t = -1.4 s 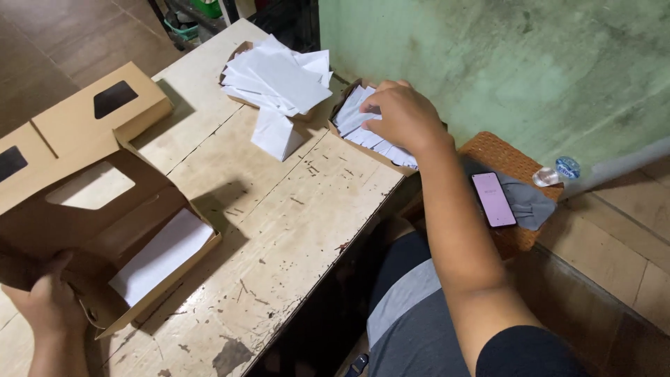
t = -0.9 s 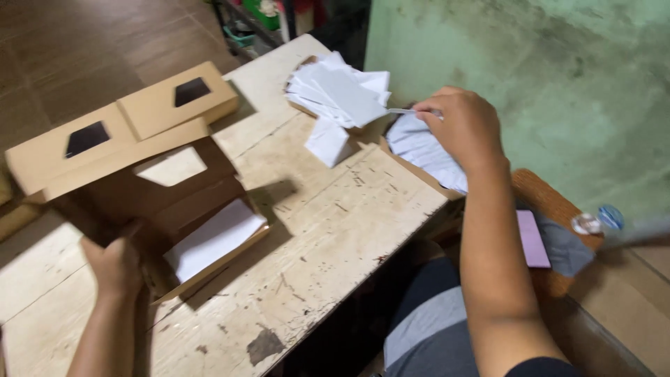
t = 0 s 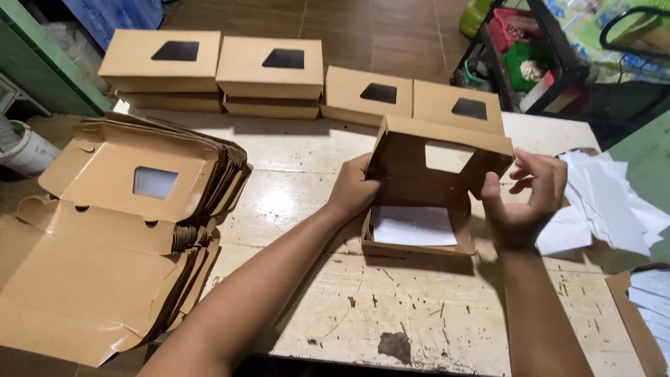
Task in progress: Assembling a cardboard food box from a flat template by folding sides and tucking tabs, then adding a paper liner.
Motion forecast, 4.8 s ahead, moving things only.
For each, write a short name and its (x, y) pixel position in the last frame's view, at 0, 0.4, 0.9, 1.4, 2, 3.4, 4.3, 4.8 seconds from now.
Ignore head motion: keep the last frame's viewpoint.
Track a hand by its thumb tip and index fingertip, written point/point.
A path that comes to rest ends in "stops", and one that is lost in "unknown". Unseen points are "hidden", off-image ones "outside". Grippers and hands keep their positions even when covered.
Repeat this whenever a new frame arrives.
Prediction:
brown cardboard food box with window lid: (429, 188) (432, 179) (427, 175) (420, 179) (429, 180) (449, 178) stops
left hand: (378, 182)/(386, 179) (380, 166)/(383, 143) (387, 162)/(386, 137) (382, 171)/(386, 143) (400, 198)/(397, 132) (397, 196)/(388, 183) (397, 194)/(400, 177) (393, 196)/(407, 144)
right hand: (490, 174)/(518, 152) (478, 182)/(475, 174) (467, 175)/(472, 147) (444, 226)/(462, 141) (450, 216)/(456, 159) (435, 214)/(435, 167) (420, 225)/(425, 169) (421, 212)/(426, 170)

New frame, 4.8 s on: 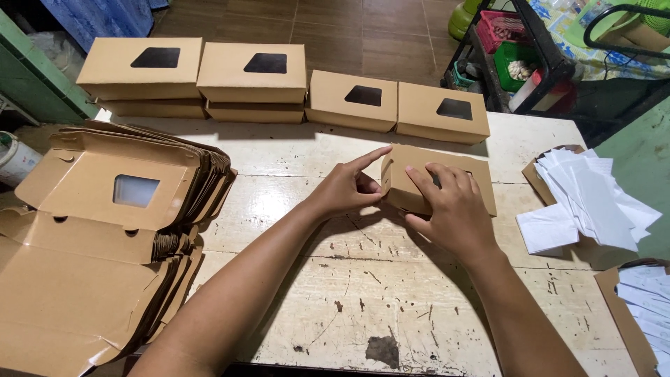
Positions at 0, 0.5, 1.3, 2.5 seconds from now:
brown cardboard food box with window lid: (435, 182) (434, 182) (407, 195) (413, 181)
left hand: (377, 199)/(390, 147) (380, 185)/(392, 154) (381, 182)/(378, 155) (367, 178)/(368, 186)
right hand: (407, 215)/(410, 172) (404, 220)/(402, 177) (439, 172)/(444, 163) (430, 233)/(415, 150)

